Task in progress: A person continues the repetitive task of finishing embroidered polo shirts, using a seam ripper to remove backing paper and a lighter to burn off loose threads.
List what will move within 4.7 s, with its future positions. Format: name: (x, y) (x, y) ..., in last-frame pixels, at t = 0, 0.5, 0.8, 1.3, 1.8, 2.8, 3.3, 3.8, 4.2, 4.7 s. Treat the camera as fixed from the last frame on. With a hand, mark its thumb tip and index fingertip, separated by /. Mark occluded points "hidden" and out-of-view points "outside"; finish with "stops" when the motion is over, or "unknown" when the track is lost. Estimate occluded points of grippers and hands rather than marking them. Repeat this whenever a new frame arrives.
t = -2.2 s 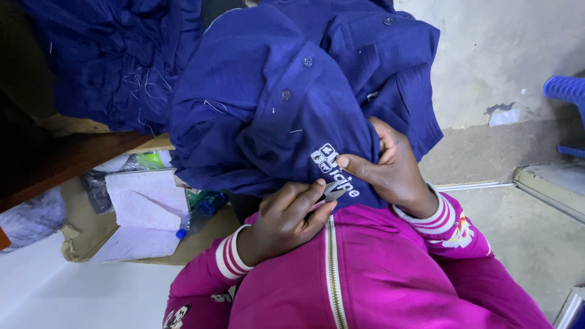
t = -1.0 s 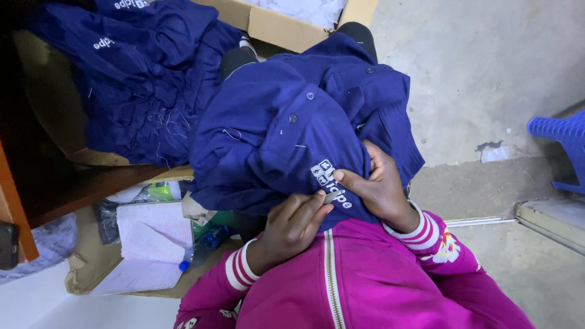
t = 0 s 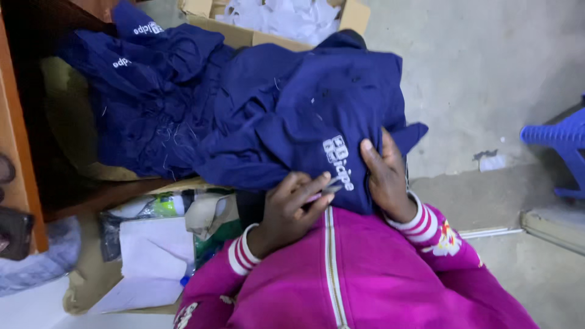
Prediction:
pink thread snips: (324, 191) (327, 189) (326, 190) (331, 186) (331, 184) (332, 193) (336, 193) (332, 191) (313, 172) (312, 170)
left hand: (330, 198)/(330, 177) (330, 197)/(332, 179) (328, 199)/(332, 182) (327, 197)/(333, 183) (327, 196)/(330, 181) (336, 204)/(338, 185) (334, 203)/(338, 189) (336, 203)/(336, 181) (322, 189)/(331, 175) (324, 186)/(329, 174)
right hand: (369, 140)/(361, 126) (345, 162)/(351, 144) (347, 164)/(353, 149) (346, 160)/(348, 149) (348, 162)/(351, 149) (349, 158)/(352, 152) (347, 156)/(349, 152) (353, 165)/(358, 161) (348, 173)/(350, 166) (346, 165)/(348, 156)

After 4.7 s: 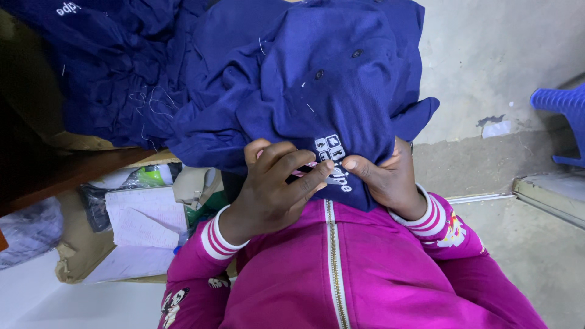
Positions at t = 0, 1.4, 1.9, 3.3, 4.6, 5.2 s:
navy polo shirt with white logo: (309, 102) (306, 104) (308, 103) (299, 85) (238, 26) outside
pink thread snips: (310, 165) (305, 166) (308, 163) (303, 140) (230, 29) outside
left hand: (323, 185)/(330, 171) (325, 184)/(330, 172) (331, 179)/(336, 170) (315, 149)/(323, 141) (227, 20)/outside outside
right hand: (349, 155)/(351, 145) (345, 159)/(349, 150) (343, 155)/(349, 147) (347, 134)/(350, 134) outside/(260, 21) outside

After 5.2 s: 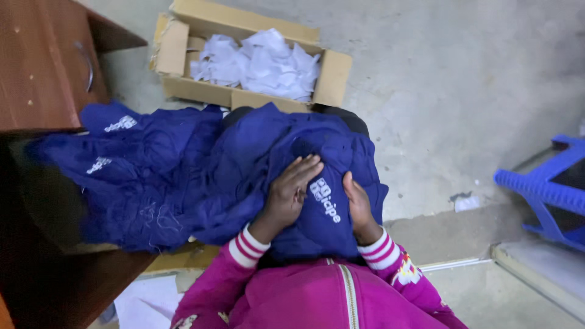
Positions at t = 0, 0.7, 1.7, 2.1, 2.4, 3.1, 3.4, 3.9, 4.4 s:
navy polo shirt with white logo: (306, 178) (258, 195) (267, 197) (273, 198) (272, 199) (276, 203) (274, 198) (253, 200) (276, 193)
pink thread snips: (301, 194) (268, 276) (272, 231) (282, 222) (285, 217) (289, 220) (284, 221) (305, 228) (343, 214)
left hand: (301, 201)/(323, 171) (278, 262)/(294, 245) (274, 240)/(274, 217) (289, 234)/(281, 206) (285, 229)/(284, 213) (287, 229)/(289, 216) (286, 229)/(289, 217) (316, 244)/(309, 226) outside
right hand: (350, 176)/(334, 183) (298, 181)/(291, 191) (298, 201)/(298, 198) (297, 207)/(296, 207) (297, 205)/(294, 208) (299, 208)/(297, 209) (300, 206)/(297, 203) (345, 187)/(345, 186) (342, 201)/(336, 197)

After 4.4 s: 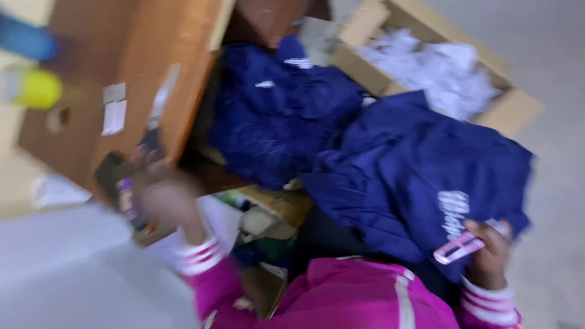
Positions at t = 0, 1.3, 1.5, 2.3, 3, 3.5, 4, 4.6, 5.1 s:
pink thread snips: (464, 245) (448, 268) (452, 270) (455, 273) (461, 274) (464, 272) (451, 275) (453, 282) (456, 282)
purple lighter: (127, 196) (429, 213) (439, 213) (442, 205) (442, 202) (443, 212) (427, 229) (421, 239) (421, 244)
left hand: (167, 159)/(174, 169) (432, 206)/(426, 227) (442, 205)/(424, 226) (446, 197)/(421, 217) (445, 193)/(419, 213) (448, 203)/(420, 218) (449, 229)/(419, 237) (443, 239)/(413, 246) (445, 245)/(412, 250)
right hand: (474, 231)/(467, 224) (476, 236)/(465, 231) (479, 238)/(467, 233) (492, 241)/(479, 229) (503, 243)/(489, 226) (505, 238)/(489, 223) (497, 252)/(477, 239) (500, 262)/(480, 252) (497, 260)/(476, 247)

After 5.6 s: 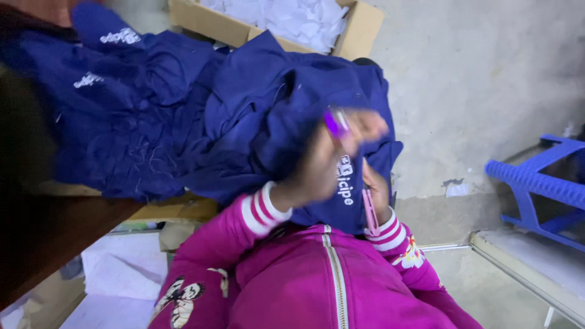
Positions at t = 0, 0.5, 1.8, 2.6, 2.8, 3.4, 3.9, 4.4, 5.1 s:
navy polo shirt with white logo: (306, 128) (310, 133) (303, 134) (303, 135) (302, 133) (308, 136) (310, 143) (322, 141) (298, 138)
pink thread snips: (369, 208) (365, 205) (364, 212) (372, 213) (369, 205) (383, 226) (383, 218) (423, 226) hidden
purple lighter: (335, 125) (328, 113) (328, 182) (320, 180) (308, 138) (358, 230) (314, 173) (302, 218) (269, 221)
left hand: (356, 144)/(367, 144) (356, 138)/(370, 107) (327, 176)/(320, 199) (323, 183)/(339, 197) (320, 150)/(334, 141) (321, 167)/(321, 151) (328, 193)/(329, 176) (301, 233)/(301, 224) (321, 233)/(325, 207)
right hand: (368, 160)/(343, 158) (358, 166)/(344, 158) (360, 165)/(357, 168) (369, 166)/(359, 174) (360, 168)/(344, 165) (390, 182)/(381, 180) (391, 178)/(385, 165) (422, 190)/(431, 143) (336, 204)/(336, 159)

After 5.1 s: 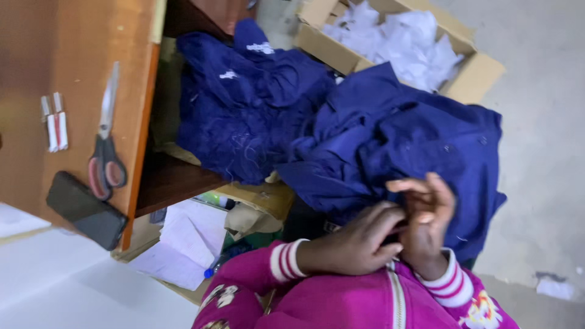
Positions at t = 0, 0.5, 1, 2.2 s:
navy polo shirt with white logo: (230, 90) (228, 84) (252, 91) (389, 123)
left hand: (399, 249)/(411, 225) (248, 76)/(255, 64) (233, 64)/(241, 52) (409, 164)/(418, 139)
right hand: (426, 224)/(435, 183) (379, 187)/(393, 150) (419, 182)/(403, 172) (416, 183)/(430, 162)

